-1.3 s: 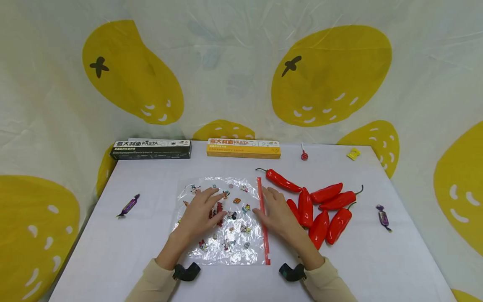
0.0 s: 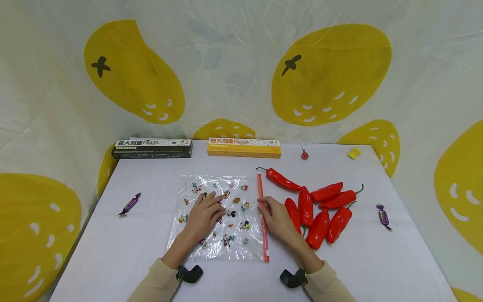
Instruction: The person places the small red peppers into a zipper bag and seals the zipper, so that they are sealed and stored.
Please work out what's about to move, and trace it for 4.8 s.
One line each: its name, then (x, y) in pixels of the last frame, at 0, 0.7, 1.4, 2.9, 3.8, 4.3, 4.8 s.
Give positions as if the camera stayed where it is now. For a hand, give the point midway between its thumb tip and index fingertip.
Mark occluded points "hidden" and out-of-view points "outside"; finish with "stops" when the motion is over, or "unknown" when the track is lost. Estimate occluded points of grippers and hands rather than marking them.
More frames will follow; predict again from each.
small red pepper: (283, 180) (283, 180) (279, 181) (255, 198) (237, 198) stops
left hand: (228, 213) (220, 201) (221, 203) stops
right hand: (262, 205) (265, 204) (272, 180) (274, 196) (295, 215) (295, 230) (299, 219)

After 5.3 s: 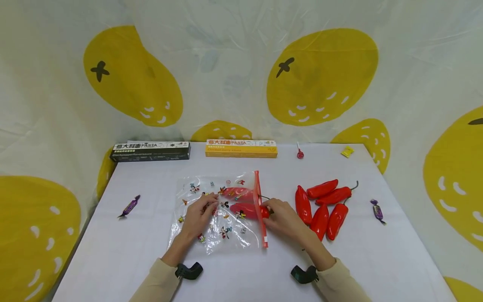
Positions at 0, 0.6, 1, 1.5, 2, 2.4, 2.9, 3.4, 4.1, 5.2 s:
small red pepper: (249, 211) (235, 206) stops
small red pepper: (303, 205) (303, 205) (303, 205) (294, 200) (271, 204) (234, 215) (223, 220) stops
small red pepper: (322, 190) (322, 190) (322, 190) (322, 190) (322, 190) (322, 190) (322, 190) (322, 190) (315, 188) (242, 202)
right hand: (266, 216) (286, 208) (310, 215) (309, 211) (288, 208) (262, 206) (281, 196) (311, 194) (307, 189) (263, 202)

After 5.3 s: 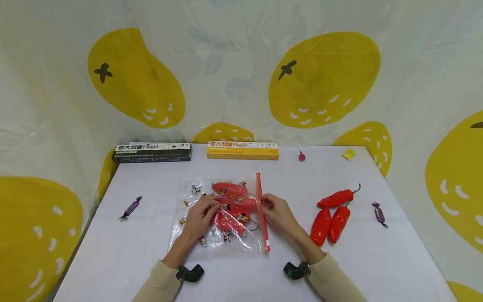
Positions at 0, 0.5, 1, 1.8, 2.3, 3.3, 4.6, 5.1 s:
small red pepper: (336, 199) (336, 199) (335, 200) (302, 193) (264, 201) (241, 196) stops
small red pepper: (321, 226) (321, 226) (321, 226) (321, 226) (321, 226) (321, 226) (310, 222) (280, 205)
right hand: (263, 204) (305, 190) (346, 193) (317, 194) (279, 202) (260, 203) (314, 229) (289, 210)

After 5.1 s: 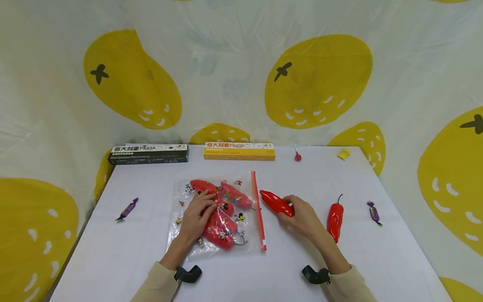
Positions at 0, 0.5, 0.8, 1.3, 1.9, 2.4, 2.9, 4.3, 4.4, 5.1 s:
small red pepper: (277, 204) (245, 205) (233, 207) (231, 203) (231, 203) (231, 203) (231, 203) hidden hidden hidden
small red pepper: (335, 222) (335, 222) (335, 222) (335, 222) (334, 222) (299, 204) (259, 202) (248, 194) stops
left hand: (220, 205) (221, 205) (221, 204) (221, 205) (220, 205) (220, 205) (220, 205) (264, 248) (268, 255) (257, 234)
right hand: (286, 209) (259, 205) (255, 208) (285, 201) (339, 211) (314, 209) (272, 210) (266, 205) stops

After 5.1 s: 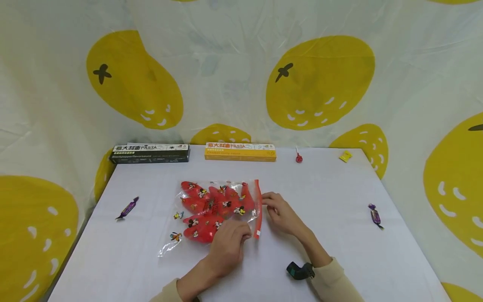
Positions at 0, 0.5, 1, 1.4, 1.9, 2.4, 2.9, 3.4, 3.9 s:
clear printed zipper bag: (215, 216) (235, 202) (249, 197) (249, 198) (254, 201) (256, 201) (242, 202) (242, 201) (250, 181)
left hand: (255, 234) (201, 191) (204, 169) (208, 173) (214, 179) (216, 181) (191, 173) (193, 168) (204, 157)
right hand: (267, 206) (276, 193) (287, 175) (277, 174) (216, 182) (220, 183) (269, 177) (307, 176) (315, 163)

